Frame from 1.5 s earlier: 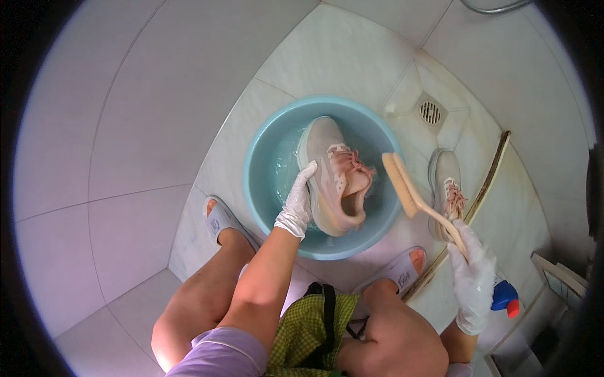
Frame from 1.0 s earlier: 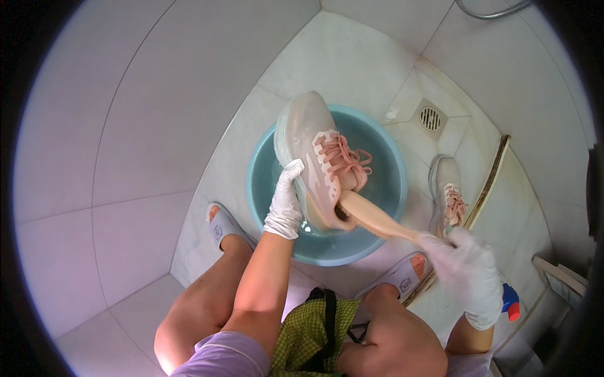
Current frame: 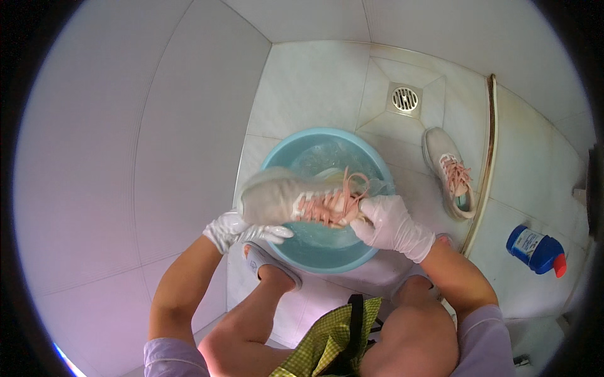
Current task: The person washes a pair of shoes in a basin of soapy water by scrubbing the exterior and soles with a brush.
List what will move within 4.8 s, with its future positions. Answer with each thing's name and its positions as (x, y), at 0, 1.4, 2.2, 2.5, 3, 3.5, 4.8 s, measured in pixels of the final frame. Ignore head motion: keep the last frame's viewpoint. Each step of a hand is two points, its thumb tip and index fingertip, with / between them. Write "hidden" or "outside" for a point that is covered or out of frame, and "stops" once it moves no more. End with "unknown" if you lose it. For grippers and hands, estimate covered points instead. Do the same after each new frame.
gray sneaker with pink laces: (304, 197) (269, 222) (268, 218) (271, 216) (270, 221) (302, 193) (290, 242)
long-handled beige scrub brush: (357, 213) (314, 209) (329, 191) (334, 190) (333, 208) (362, 201) (336, 195)
left hand: (278, 228)/(289, 213) (241, 241)/(271, 234) (242, 247)/(257, 239) (240, 247)/(252, 241) (243, 246)/(259, 235) (294, 237)/(280, 201) (266, 248)/(302, 251)
right hand: (349, 218)/(362, 218) (328, 217)/(350, 210) (345, 206)/(342, 198) (342, 214)/(346, 208) (345, 216)/(351, 212) (370, 210)/(385, 215) (354, 203)/(366, 195)

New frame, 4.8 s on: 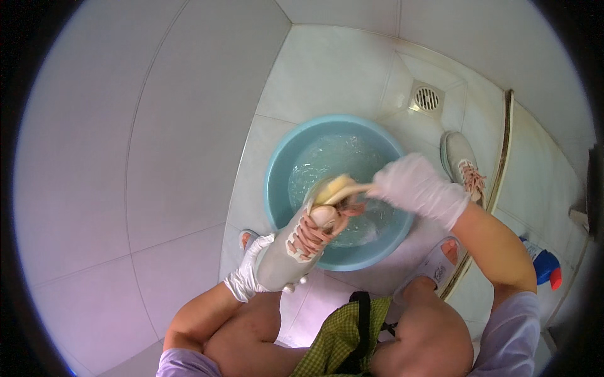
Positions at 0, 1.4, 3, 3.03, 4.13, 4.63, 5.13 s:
gray sneaker with pink laces: (302, 236) (287, 211) (338, 183) (340, 185) (323, 193) (336, 198) (344, 199)
long-handled beige scrub brush: (357, 189) (346, 204) (436, 194) (437, 195) (441, 190) stops
left hand: (277, 241)/(312, 246) (258, 237)/(265, 230) (351, 205)/(360, 193) (357, 203)/(367, 191) (332, 203)/(328, 174) (322, 224)/(325, 214) (351, 205)/(347, 200)
right hand: (376, 199)/(387, 192) (365, 211)/(356, 202) (441, 219)/(435, 235) (440, 219)/(435, 235) (444, 212)/(436, 227) (448, 209)/(438, 224) (447, 209)/(439, 222)

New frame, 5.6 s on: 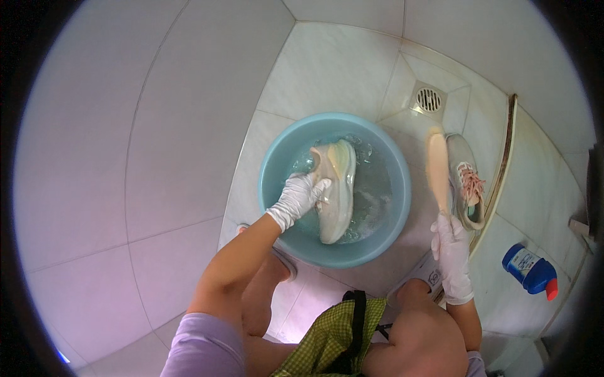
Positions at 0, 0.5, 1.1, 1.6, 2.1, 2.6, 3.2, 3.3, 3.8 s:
gray sneaker with pink laces: (335, 190) (331, 203) (336, 200) (334, 199) (337, 198) (334, 202) (334, 202) (339, 200) (337, 194)
long-handled beige scrub brush: (441, 191) (393, 183) (362, 166) (351, 176) (364, 168) (350, 182) (353, 183) (355, 178) (364, 151)
left hand: (328, 182)/(323, 182) (338, 220)/(336, 213) (344, 219)/(341, 202) (342, 214)/(340, 201) (346, 216)/(345, 201) (339, 214)/(338, 205) (344, 214)/(345, 202) stops
right hand: (442, 215)/(433, 227) (425, 199)/(420, 192) (377, 168)/(382, 169) (365, 164)/(372, 158) (380, 158)/(384, 153) (354, 177)/(365, 169) (353, 190)/(362, 184) (364, 176)/(370, 168) (375, 149)/(383, 143)

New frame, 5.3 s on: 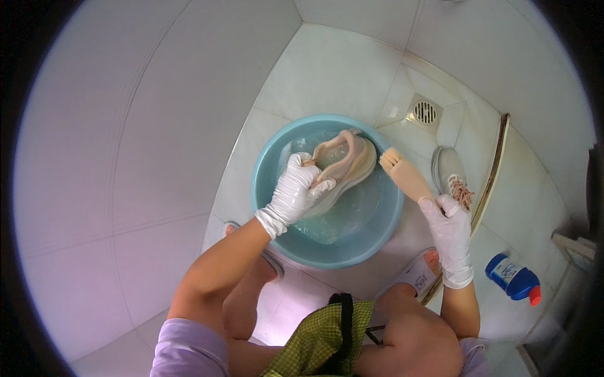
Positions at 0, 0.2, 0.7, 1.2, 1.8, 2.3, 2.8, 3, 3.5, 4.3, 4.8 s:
gray sneaker with pink laces: (332, 173) (324, 194) (311, 204) (323, 195) (329, 199) (297, 201) (282, 203) (283, 206) (298, 205) (291, 203) (300, 195)
long-handled beige scrub brush: (417, 190) (422, 187) (421, 186) (410, 188) (395, 192) (308, 203) (313, 208) (325, 199) (338, 181) (324, 188) (350, 179)
left hand: (331, 185)/(319, 177) (321, 177)/(322, 178) (320, 182)/(336, 175) (318, 191)/(313, 194) (315, 173)/(321, 180) (280, 205)/(278, 199) (264, 209)/(263, 200) (269, 216)/(266, 208) (286, 225)/(280, 206) (282, 210)/(277, 195) (289, 215)/(277, 185)
right hand: (421, 202)/(431, 208) (425, 200)/(430, 207) (424, 200)/(429, 210) (412, 201)/(413, 211) (383, 203)/(382, 204) (314, 213)/(317, 198) (327, 224)/(324, 205) (335, 216)/(332, 205) (341, 193)/(341, 182) (337, 202)/(333, 180) (354, 192)/(353, 173)

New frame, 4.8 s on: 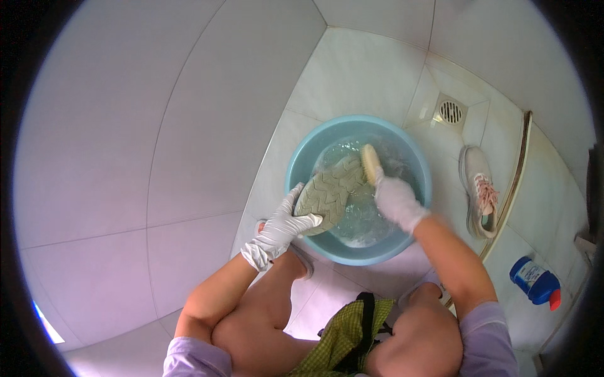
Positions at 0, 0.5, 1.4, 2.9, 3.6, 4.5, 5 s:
gray sneaker with pink laces: (329, 192) (323, 193) (315, 197) (342, 195) (336, 187) (330, 206) (333, 208)
long-handled beige scrub brush: (378, 178) (321, 215) (336, 202) (372, 203) (365, 219) (346, 211) (358, 192)
left hand: (319, 211)/(307, 182) (317, 222)/(304, 193) (314, 218)/(304, 189) (342, 224)/(312, 187) (358, 237)/(324, 194) (313, 235)/(328, 211) (320, 239)/(331, 211)
right hand: (383, 190)/(381, 172) (343, 232)/(345, 231) (348, 221)/(343, 194) (349, 200)/(360, 190) (361, 216)/(356, 215) (362, 221)/(353, 203) (364, 199)/(362, 185)

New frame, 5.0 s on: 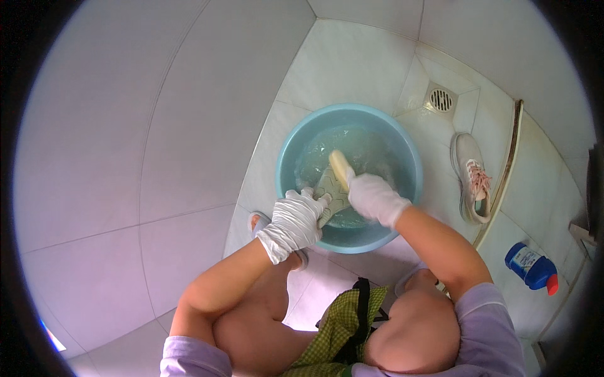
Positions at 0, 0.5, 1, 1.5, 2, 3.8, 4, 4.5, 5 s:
long-handled beige scrub brush: (349, 180) (342, 192) (346, 188) (363, 185) (373, 163) (323, 215) (344, 184) (323, 207) (368, 162)
left hand: (314, 228)/(324, 200) (315, 228)/(323, 200) (315, 231)/(325, 202) (315, 226)/(326, 200) (332, 218)/(335, 180) (306, 221)/(286, 173) (313, 218)/(290, 172) (311, 213)/(295, 169) (309, 214)/(294, 167)
right hand: (356, 186)/(354, 173) (352, 202)/(352, 188) (356, 205)/(353, 184) (365, 190)/(363, 175) (379, 169)/(378, 158) (344, 226)/(341, 205) (355, 206)/(354, 200) (349, 209)/(346, 192) (369, 166)/(372, 164)

